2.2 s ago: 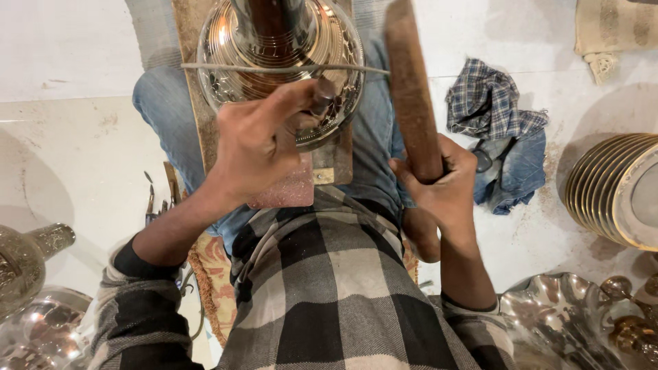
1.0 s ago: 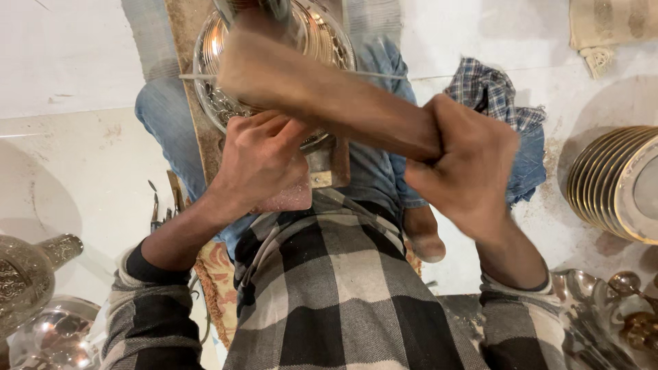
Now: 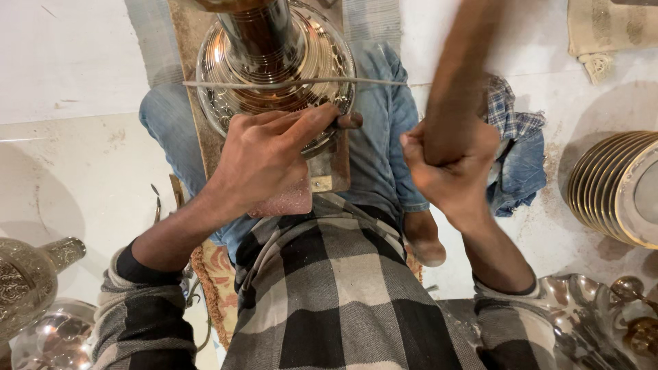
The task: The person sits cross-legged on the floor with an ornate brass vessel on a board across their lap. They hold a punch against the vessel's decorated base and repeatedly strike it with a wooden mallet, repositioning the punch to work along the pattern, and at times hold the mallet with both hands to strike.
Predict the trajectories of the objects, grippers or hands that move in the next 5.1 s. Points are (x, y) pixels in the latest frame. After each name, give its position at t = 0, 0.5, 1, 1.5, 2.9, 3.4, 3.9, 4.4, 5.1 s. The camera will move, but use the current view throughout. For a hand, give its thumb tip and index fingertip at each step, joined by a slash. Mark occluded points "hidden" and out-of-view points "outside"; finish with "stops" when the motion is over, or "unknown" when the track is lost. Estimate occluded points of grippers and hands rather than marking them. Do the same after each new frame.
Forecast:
wooden mallet stick: (463, 67) (363, 101) (371, 86) (345, 117) (271, 96) (268, 87) (280, 76) (292, 89) (350, 95)
small metal punch: (343, 122) (318, 126) (292, 130) hidden hidden hidden hidden (273, 140) (284, 148)
left hand: (296, 130)/(330, 106) (299, 130)/(334, 106) (282, 122)/(290, 106) (275, 130)/(286, 107) (285, 133)/(294, 117) (283, 141)/(289, 121) (282, 140)/(292, 113) (271, 121)/(274, 114) (281, 138)/(279, 124)
right hand: (411, 144)/(421, 138) (410, 156)/(431, 152) (380, 154)/(397, 142) (429, 126)/(432, 114) (390, 127)/(400, 100) (385, 132)/(391, 99) (391, 129)/(396, 94) (375, 146)/(380, 118) (388, 177)/(397, 158)

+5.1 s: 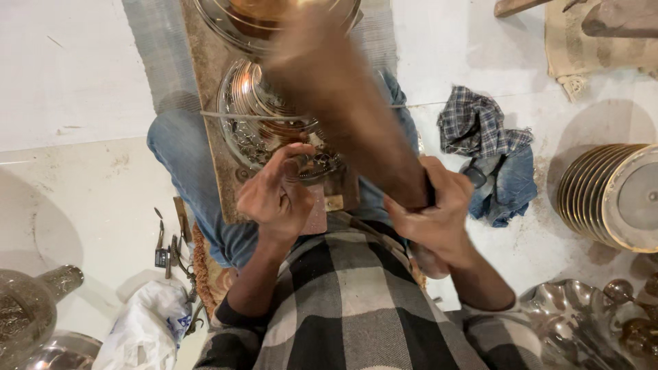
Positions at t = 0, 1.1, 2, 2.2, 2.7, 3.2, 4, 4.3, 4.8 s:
wooden mallet stick: (355, 118) (236, 171) (278, 149) (267, 140) (300, 147) (303, 147) (265, 167) (291, 155) (291, 160)
left hand: (289, 160)/(287, 147) (310, 173)/(297, 180) (296, 171)/(291, 169) (287, 168)/(291, 160) (284, 175)/(290, 147) (279, 170)/(280, 165) (299, 176)/(281, 170) (307, 179)/(287, 164) (311, 169)/(300, 159)
right hand: (393, 194)/(401, 176) (401, 174)/(409, 150) (417, 169)/(416, 142) (416, 163)/(418, 141) (421, 173)/(425, 142) (428, 167)/(411, 133) (411, 176)/(412, 156) (394, 169)/(399, 144) (392, 175)/(399, 156)

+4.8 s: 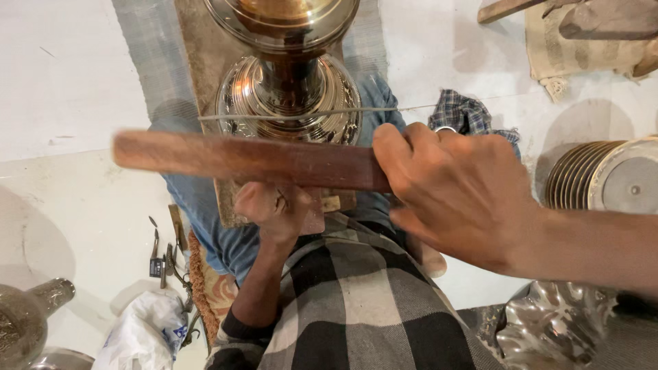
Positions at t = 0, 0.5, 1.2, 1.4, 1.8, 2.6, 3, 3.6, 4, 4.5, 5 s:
wooden mallet stick: (288, 162) (283, 156) (269, 158) (272, 159) (292, 138) (310, 149) (274, 127) (306, 154) (407, 73) (377, 100) (289, 122)
small metal punch: hidden hidden hidden hidden hidden hidden hidden hidden (268, 136) (338, 148) (332, 152)
left hand: (306, 173)/(295, 163) (298, 179)/(291, 175) (295, 179)/(285, 164) (305, 183)/(295, 174) (284, 184)/(286, 170) (316, 169)/(316, 160) (316, 168)/(316, 154) (324, 161)/(319, 151) (294, 145)/(285, 129) (321, 150)/(324, 133) (308, 155)/(321, 138)
right hand: (387, 174)/(394, 155) (403, 171)/(400, 146) (397, 165)/(402, 151) (393, 167)/(397, 145) (396, 193)/(388, 157) (421, 169)/(420, 149) (412, 169)/(415, 148) (420, 175)/(416, 147) (386, 169)/(396, 162) (399, 172)/(419, 156) (430, 164)/(429, 128)

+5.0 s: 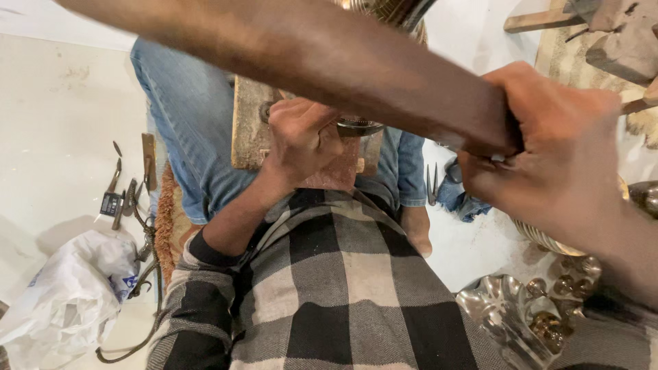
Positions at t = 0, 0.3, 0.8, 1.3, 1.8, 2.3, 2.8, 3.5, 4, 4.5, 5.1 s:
wooden mallet stick: (334, 64) (375, 58) (395, 56) (351, 67) (357, 90) (373, 60) (438, 39) (303, 81) (305, 96) (292, 52) (270, 66)
small metal punch: (354, 114) (348, 116) (350, 102) (350, 102) (350, 103) (350, 103) (357, 99) hidden hidden hidden hidden
left hand: (326, 112)/(349, 95) (326, 120)/(348, 100) (323, 105)/(345, 83) (333, 102)/(357, 93) (326, 110)/(360, 94) (339, 92)/(357, 81) (323, 107)/(345, 85) (305, 127)/(316, 111) (298, 119)/(314, 115) (294, 112)/(316, 94) (295, 118)/(315, 107)
right hand: (471, 143)/(484, 106) (455, 141)/(478, 115) (464, 149)/(479, 116) (474, 144)/(490, 116) (480, 140)/(496, 126) (459, 151)/(470, 115) (435, 151)/(474, 105) (439, 133)/(441, 107) (434, 129)/(446, 116) (431, 113)/(440, 90) (430, 133)/(444, 111)

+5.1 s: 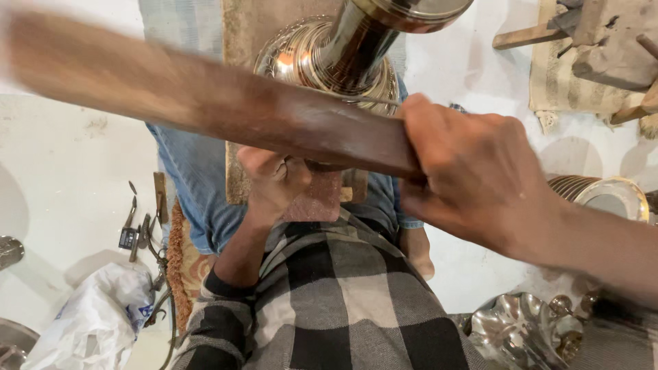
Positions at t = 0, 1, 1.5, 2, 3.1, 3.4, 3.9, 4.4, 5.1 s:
wooden mallet stick: (257, 110) (285, 97) (269, 64) (266, 67) (255, 80) (281, 64) (295, 67) (333, 116) (304, 110)
left hand: (290, 151)/(307, 139) (293, 126)/(309, 118) (288, 134)/(300, 124) (287, 142)/(288, 117) (288, 134)/(305, 131) (284, 144)/(305, 130) (294, 131)/(312, 113) (308, 131)/(303, 111) (297, 136)/(315, 114)
right hand: (415, 160)/(425, 139) (419, 166)/(396, 108) (420, 137)/(422, 91) (400, 135)/(403, 89) (415, 149)/(418, 115) (411, 147)/(421, 108) (409, 167)/(405, 129) (465, 156)/(466, 113) (444, 162)/(458, 133)

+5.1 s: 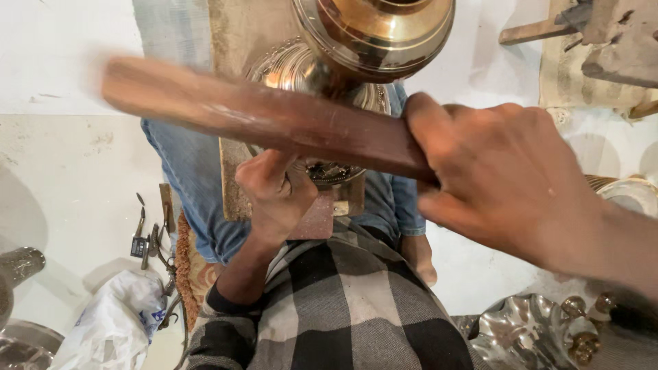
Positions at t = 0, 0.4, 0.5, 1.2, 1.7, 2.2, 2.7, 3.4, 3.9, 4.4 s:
wooden mallet stick: (298, 124) (299, 121) (289, 108) (271, 79) (263, 81) (487, 158) (408, 189) (557, 144) (530, 140) (429, 159)
small metal punch: hidden hidden hidden hidden hidden (336, 135) (368, 146) (361, 137) (362, 141) (362, 144)
left hand: (294, 148)/(310, 127) (294, 154)/(313, 130) (294, 156)/(312, 128) (287, 160)/(308, 130) (285, 155)/(313, 133) (313, 154)/(332, 116) (308, 160)/(352, 131) (301, 158)/(351, 122) (302, 156)/(348, 125) (307, 158)/(349, 129)
right hand: (442, 173)/(454, 145) (434, 159)/(445, 135) (434, 158)/(437, 131) (415, 151)/(428, 131) (406, 166)/(419, 141) (388, 183)/(396, 175) (388, 198)/(398, 193) (458, 171)/(476, 168) (445, 176)/(461, 170) (436, 181)/(443, 174)

